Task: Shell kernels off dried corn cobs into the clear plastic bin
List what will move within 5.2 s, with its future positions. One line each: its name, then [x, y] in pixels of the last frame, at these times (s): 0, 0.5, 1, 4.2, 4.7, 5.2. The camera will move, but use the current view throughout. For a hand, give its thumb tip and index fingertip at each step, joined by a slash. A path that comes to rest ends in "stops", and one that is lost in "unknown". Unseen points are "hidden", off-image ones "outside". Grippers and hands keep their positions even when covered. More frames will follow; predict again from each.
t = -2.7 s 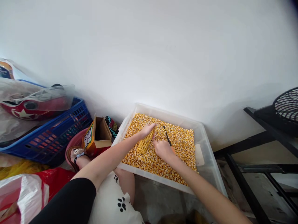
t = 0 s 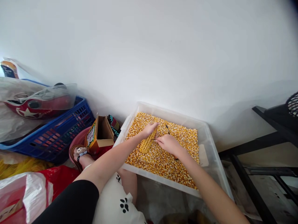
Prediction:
dried yellow corn cob: hidden hidden [147, 143] hidden [154, 131] [153, 128]

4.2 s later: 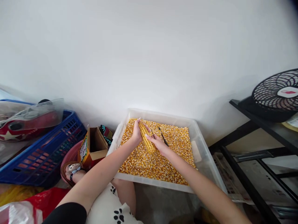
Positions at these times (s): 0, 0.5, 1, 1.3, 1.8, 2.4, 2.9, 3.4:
dried yellow corn cob: hidden [146, 135] [144, 133] [157, 132] [143, 140] stops
green-handled metal pick: hidden [155, 142] [157, 142] [178, 123] hidden hidden hidden hidden

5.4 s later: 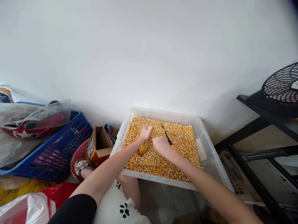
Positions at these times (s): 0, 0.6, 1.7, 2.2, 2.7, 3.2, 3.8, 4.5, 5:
left hand: [153, 126]/[154, 130] [156, 127]/[154, 132] [157, 128]/[156, 134] [159, 129]/[157, 134] [160, 129]/[157, 135] [156, 127]/[154, 133] [161, 132]/[159, 136] [161, 131]/[158, 137] [159, 130]/[156, 136]

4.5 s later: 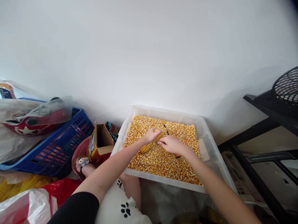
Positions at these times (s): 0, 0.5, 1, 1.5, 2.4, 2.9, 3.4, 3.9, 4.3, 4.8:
dried yellow corn cob: [149, 144] [148, 144] [148, 145] [151, 143] [147, 137] stops
left hand: [163, 130]/[160, 136] [161, 128]/[157, 134] [162, 131]/[159, 136] [162, 130]/[158, 133] [159, 126]/[156, 128] [155, 122]/[156, 126] [147, 120]/[150, 124] [147, 121]/[151, 125] stops
right hand: [160, 143]/[162, 148] [160, 140]/[161, 141] [161, 135]/[162, 141] [165, 128]/[163, 132] [160, 124]/[161, 126] [163, 119]/[164, 123] [152, 132]/[158, 142] [154, 131]/[156, 136] stops

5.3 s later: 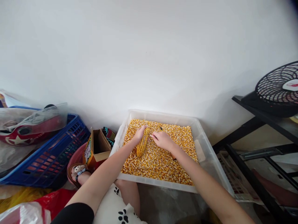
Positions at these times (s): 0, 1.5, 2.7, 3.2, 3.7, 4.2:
dried yellow corn cob: [143, 142] [144, 148] [145, 147] [151, 150] [152, 154] [153, 155]
left hand: [147, 126]/[150, 129] [154, 130]/[152, 135] [157, 131]/[155, 135] [164, 138]/[158, 140] [166, 140]/[160, 143] [165, 140]/[159, 144]
right hand: [152, 136]/[154, 139] [156, 140]/[157, 141] [159, 141]/[162, 144] [164, 147]/[165, 148] [166, 150]/[167, 151] [168, 152]/[167, 152]

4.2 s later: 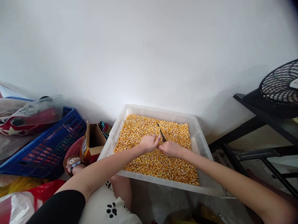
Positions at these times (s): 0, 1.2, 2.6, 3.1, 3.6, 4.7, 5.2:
dried yellow corn cob: [147, 151] hidden [144, 144] [144, 145] [142, 144] [148, 150] [144, 146]
right hand: [162, 149]/[162, 149] [155, 137]/[157, 139] [159, 144]/[160, 146] [161, 144]/[163, 147] [159, 140]/[160, 143] [162, 149]/[164, 150] [161, 144]/[163, 148]

